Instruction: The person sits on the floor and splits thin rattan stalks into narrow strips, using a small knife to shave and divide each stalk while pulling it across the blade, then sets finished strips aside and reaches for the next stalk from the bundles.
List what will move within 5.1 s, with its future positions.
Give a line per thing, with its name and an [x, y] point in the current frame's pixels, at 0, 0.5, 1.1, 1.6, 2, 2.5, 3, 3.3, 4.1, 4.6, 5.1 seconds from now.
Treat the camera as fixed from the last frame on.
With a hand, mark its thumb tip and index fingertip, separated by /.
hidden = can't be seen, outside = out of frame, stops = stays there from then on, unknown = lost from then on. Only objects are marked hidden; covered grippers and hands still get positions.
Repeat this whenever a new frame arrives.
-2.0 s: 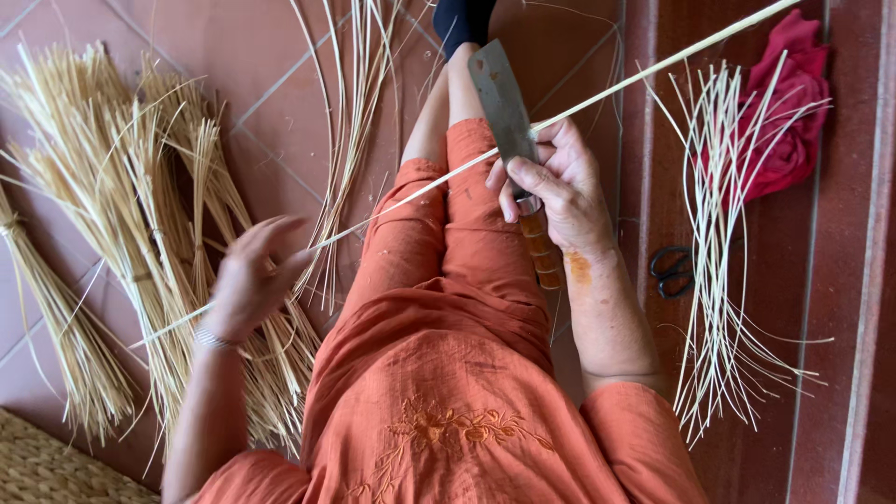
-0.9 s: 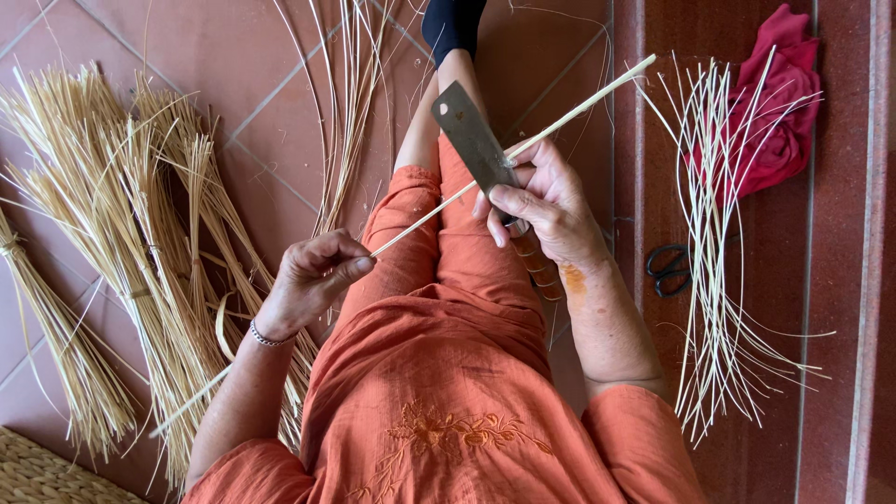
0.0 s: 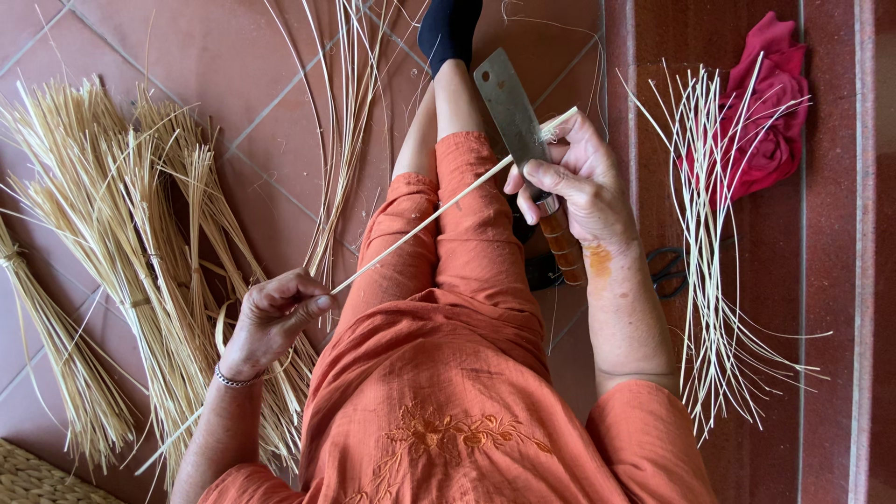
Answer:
small cleaver knife with wooden handle: [532, 164] [565, 145] [422, 238] [454, 203] [478, 191] [508, 168] [603, 118] [484, 188] [459, 215] [463, 243] [482, 252]
thin pale rattan strip: [357, 274] [316, 253] [425, 211] [411, 232] [390, 251] [374, 264] [332, 259] [368, 238] [362, 298] [360, 307] [366, 304]
left hand: [326, 304]/[327, 303] [315, 264]/[320, 262] [385, 252]/[384, 243] [369, 274]/[365, 268] [351, 288]/[349, 281] [335, 296]/[335, 288] [305, 288]/[306, 285] [329, 277]/[328, 272] [374, 205]/[383, 196] [454, 183]/[474, 169] [466, 166]/[477, 155]
right hand: [534, 160]/[542, 134] [563, 137]/[561, 110] [420, 239]/[417, 215] [457, 206]/[457, 191] [476, 189]/[479, 173] [508, 162]/[509, 145] [596, 96]/[595, 80] [488, 186]/[474, 135] [462, 222]/[440, 198] [477, 247]/[431, 224] [487, 268]/[453, 207]

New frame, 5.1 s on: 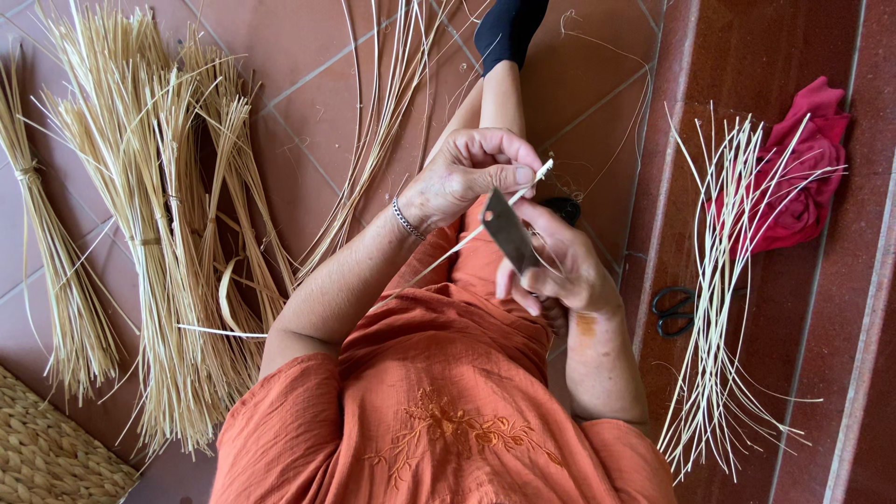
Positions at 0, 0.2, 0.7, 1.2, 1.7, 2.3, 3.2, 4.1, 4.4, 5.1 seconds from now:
small cleaver knife with wooden handle: [526, 260] [599, 240] [620, 197] [665, 186] [747, 195] [725, 180] [719, 196] [744, 198] [627, 188] [536, 219]
thin pale rattan strip: [399, 290] [394, 288] [399, 289] [425, 246] [541, 187] [549, 207] [516, 201] [544, 145] [486, 142] [531, 175]
left hand: [525, 174]/[537, 165] [522, 180]/[535, 163] [530, 197]/[544, 191] [485, 213]/[478, 215] [330, 201]/[332, 203] [436, 188]/[429, 167] [313, 147]/[298, 125] [367, 244]/[376, 248] [405, 224]/[414, 218] [408, 276]/[416, 276]
right hand: [531, 277]/[504, 211] [556, 243]/[574, 170] [566, 193]/[608, 147] [631, 170]/[668, 135] [754, 154]/[783, 133] [704, 162]/[741, 131] [722, 151]/[747, 132] [783, 142]/[772, 131] [644, 170]/[633, 145] [530, 202]/[525, 165]

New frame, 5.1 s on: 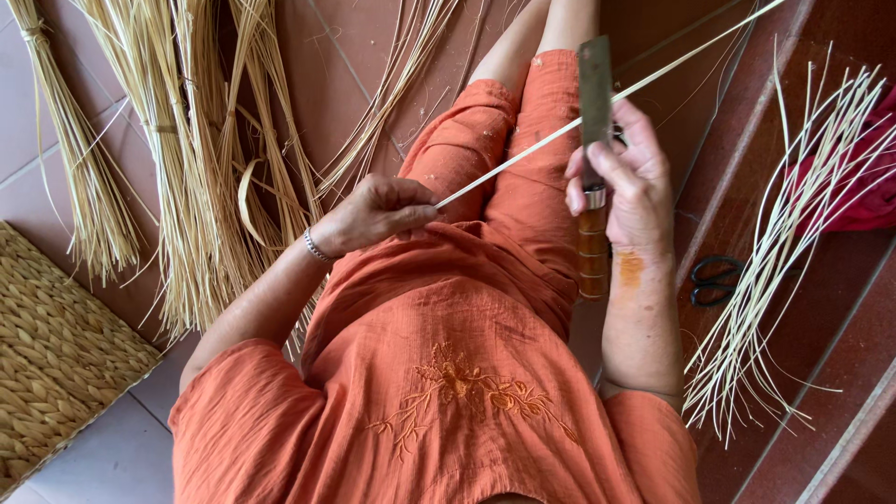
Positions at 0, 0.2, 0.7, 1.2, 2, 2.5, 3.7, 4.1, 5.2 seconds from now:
small cleaver knife with wooden handle: [595, 168] [577, 177] [499, 224] [536, 203] [613, 168] [643, 179] [720, 418] [745, 427] [704, 414]
thin pale rattan strip: [602, 111] [592, 114] [581, 122] [576, 139] [559, 132] [667, 159] [789, 317] [846, 373] [765, 294]
left hand: [433, 212]/[443, 214] [437, 217]/[444, 220] [455, 221]/[460, 223] [430, 243]/[434, 242] [398, 244]/[404, 252] [510, 247]/[526, 222] [492, 232]/[502, 221] stops
right hand: [593, 146]/[597, 97] [574, 159]/[570, 126] [494, 215]/[495, 194] [532, 191]/[538, 174] [600, 141]/[598, 125] [617, 177]/[640, 154] [725, 385]/[726, 386] [753, 398]/[761, 406] [691, 384]/[702, 379]

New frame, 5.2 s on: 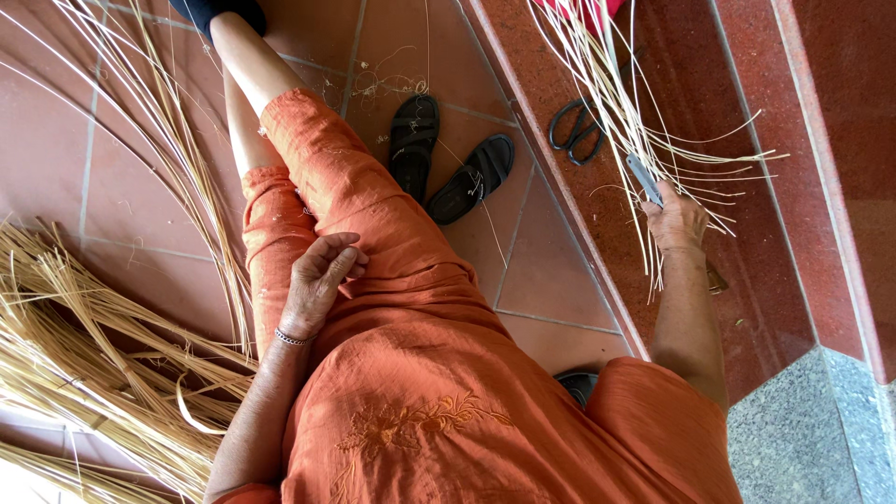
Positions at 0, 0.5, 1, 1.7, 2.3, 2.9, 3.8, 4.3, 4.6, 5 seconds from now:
small cleaver knife with wooden handle: [669, 213] [669, 188] [414, 174] [292, 152] [293, 154] [284, 152] [263, 242] [275, 235] [273, 203] [273, 257]
long thin rattan stalk: [232, 122] [232, 122] [232, 122] [232, 122] [205, 88] [142, 48] outside outside outside outside
left hand: [351, 254]/[356, 237] [325, 236]/[331, 224] [134, 241]/[139, 235] [225, 157]/[218, 159] [224, 150]/[220, 149] [147, 154]/[153, 158] [222, 240]/[222, 229] [237, 270]/[240, 263] [241, 289]/[247, 285] [247, 271]/[255, 265]
right hand: [638, 200]/[641, 187] [658, 179]/[680, 156] [393, 145]/[381, 145] [258, 118]/[239, 119] [256, 122]/[236, 119] [242, 119]/[217, 107] [222, 231]/[204, 196] [237, 223]/[238, 202] [240, 190]/[242, 170] [244, 243]/[243, 221]

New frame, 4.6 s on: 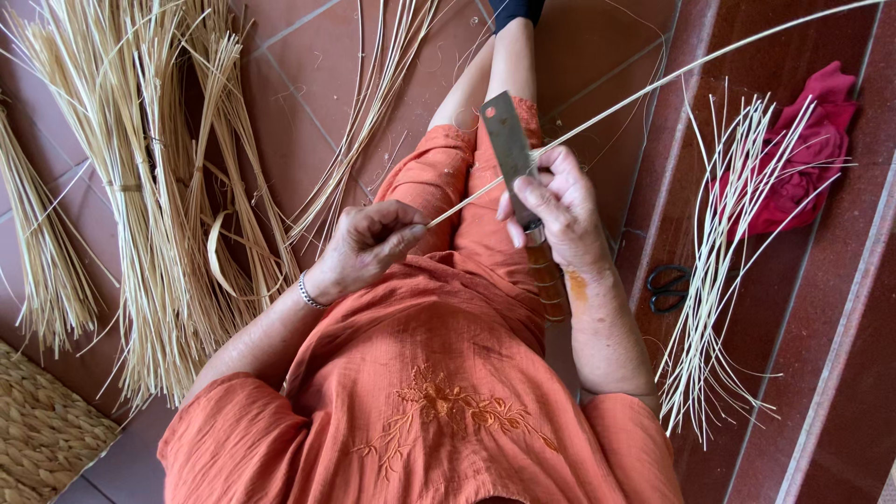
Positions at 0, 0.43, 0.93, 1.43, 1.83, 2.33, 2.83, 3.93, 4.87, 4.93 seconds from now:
small cleaver knife with wooden handle: [526, 204] [480, 234] [520, 211] [554, 198] [571, 190] [510, 211] [537, 203] [567, 195] [518, 201] [523, 202]
long thin rattan stalk: [637, 95] [644, 85] [632, 107] [598, 130] [497, 182] [456, 197] [412, 229] outside [461, 132] [477, 129]
left hand: [422, 231]/[423, 231] [434, 222]/[436, 221] [415, 242]/[418, 241] [377, 251]/[383, 250] [357, 255]/[362, 253] [408, 237]/[412, 227] [400, 241]/[404, 238] outside [273, 132]/[283, 136] [298, 137]/[307, 147]
right hand: [522, 180]/[524, 166] [478, 210]/[480, 193] [516, 187]/[523, 175] [553, 170]/[560, 158] [572, 160]/[580, 146] [510, 184]/[515, 171] [538, 175]/[547, 162] [574, 160]/[566, 129] [519, 177]/[516, 123] [525, 178]/[520, 124]

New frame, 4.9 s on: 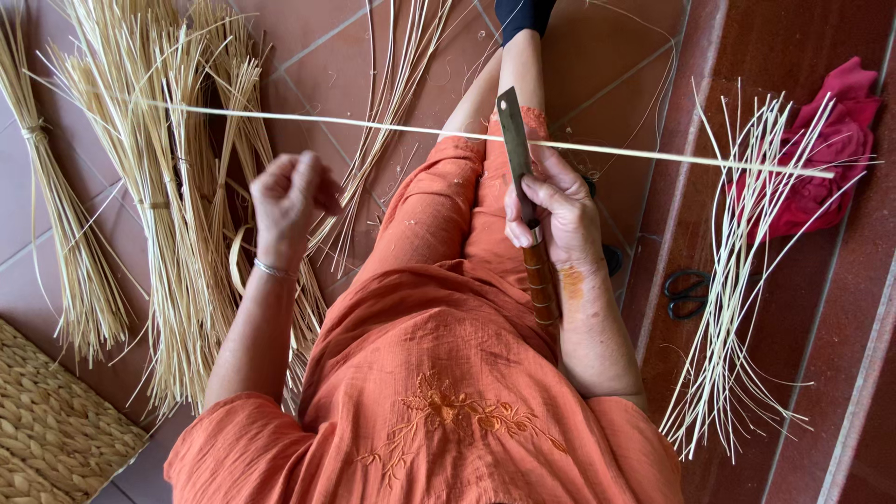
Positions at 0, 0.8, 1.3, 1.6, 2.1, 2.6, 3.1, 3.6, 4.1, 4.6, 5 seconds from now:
small cleaver knife with wooden handle: [528, 207] [567, 211] [546, 217] [487, 247] [546, 256] [520, 254] [504, 267] [507, 267] [506, 267] [502, 266] [503, 258]
long thin rattan stalk: [483, 137] [362, 186] [297, 219] [297, 212] [294, 211] [280, 194] [282, 184] [282, 178] [283, 184] [282, 190] [280, 207]
left hand: [308, 150]/[317, 160] [358, 187]/[354, 182] [366, 198]/[366, 180] [461, 196]/[457, 187] [464, 203]/[465, 197] [468, 225]/[472, 217] [464, 230]/[466, 224] [466, 233]/[463, 225] [467, 238]/[466, 231] [470, 239]/[460, 235] [466, 232]/[462, 227]
right hand: [529, 182]/[523, 130] [575, 190]/[570, 135] [553, 199]/[553, 140] [492, 228]/[479, 171] [543, 236]/[546, 173] [542, 242]/[506, 207] [529, 264]/[479, 219] [534, 267]/[481, 225] [532, 269]/[480, 229] [531, 262]/[480, 232] [530, 247]/[481, 220]

